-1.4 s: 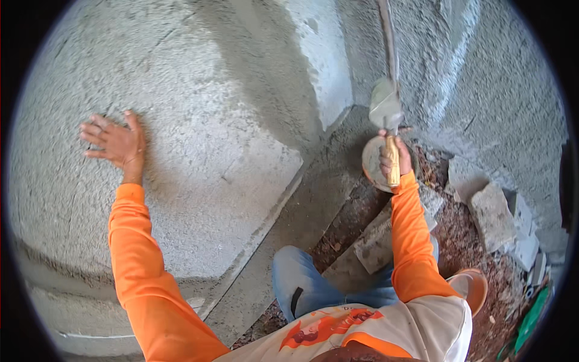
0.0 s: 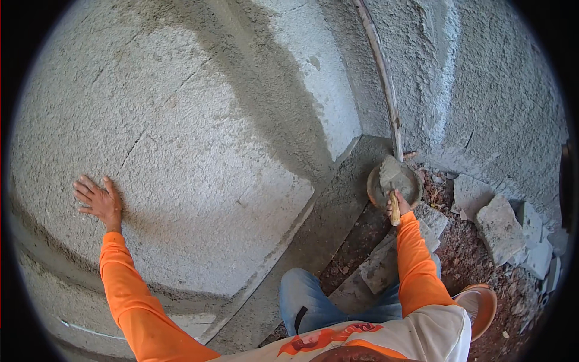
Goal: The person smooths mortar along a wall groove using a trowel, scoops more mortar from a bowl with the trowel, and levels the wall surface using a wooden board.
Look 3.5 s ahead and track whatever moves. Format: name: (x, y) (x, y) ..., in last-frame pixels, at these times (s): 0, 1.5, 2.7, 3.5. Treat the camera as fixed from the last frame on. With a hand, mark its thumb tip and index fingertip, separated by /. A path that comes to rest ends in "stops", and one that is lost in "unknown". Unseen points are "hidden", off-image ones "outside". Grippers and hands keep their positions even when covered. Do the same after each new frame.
trowel with wooden handle: (393, 187) (388, 193) (393, 188) (442, 68)
right hand: (397, 189)/(388, 193) (392, 190)/(383, 193) (392, 202)/(393, 196) (425, 77)/(427, 67)

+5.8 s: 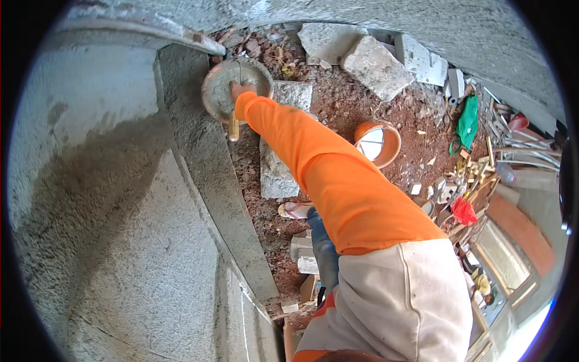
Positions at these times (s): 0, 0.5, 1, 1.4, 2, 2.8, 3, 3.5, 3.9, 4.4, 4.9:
trowel with wooden handle: (234, 116) (324, 114) (359, 132) (348, 132) (363, 148) hidden hidden hidden hidden hidden hidden
round mortar bowl: (237, 90) (319, 84) (353, 112) (347, 115) (364, 132) hidden hidden hidden hidden hidden hidden
right hand: (230, 82)/(241, 85) (347, 81)/(342, 85) (372, 102)/(373, 108) (359, 119)/(367, 114) (378, 203)/(379, 195) unknown

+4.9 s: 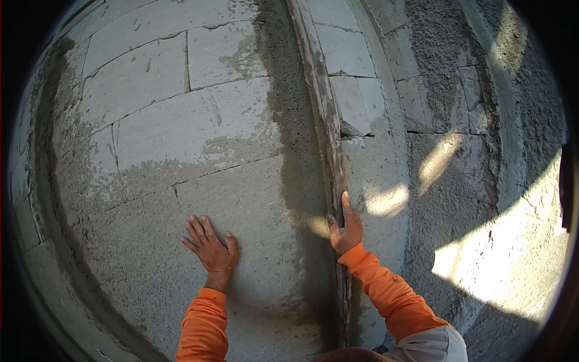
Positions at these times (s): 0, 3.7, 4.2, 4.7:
long wooden board: (332, 145) hidden hidden (331, 265)

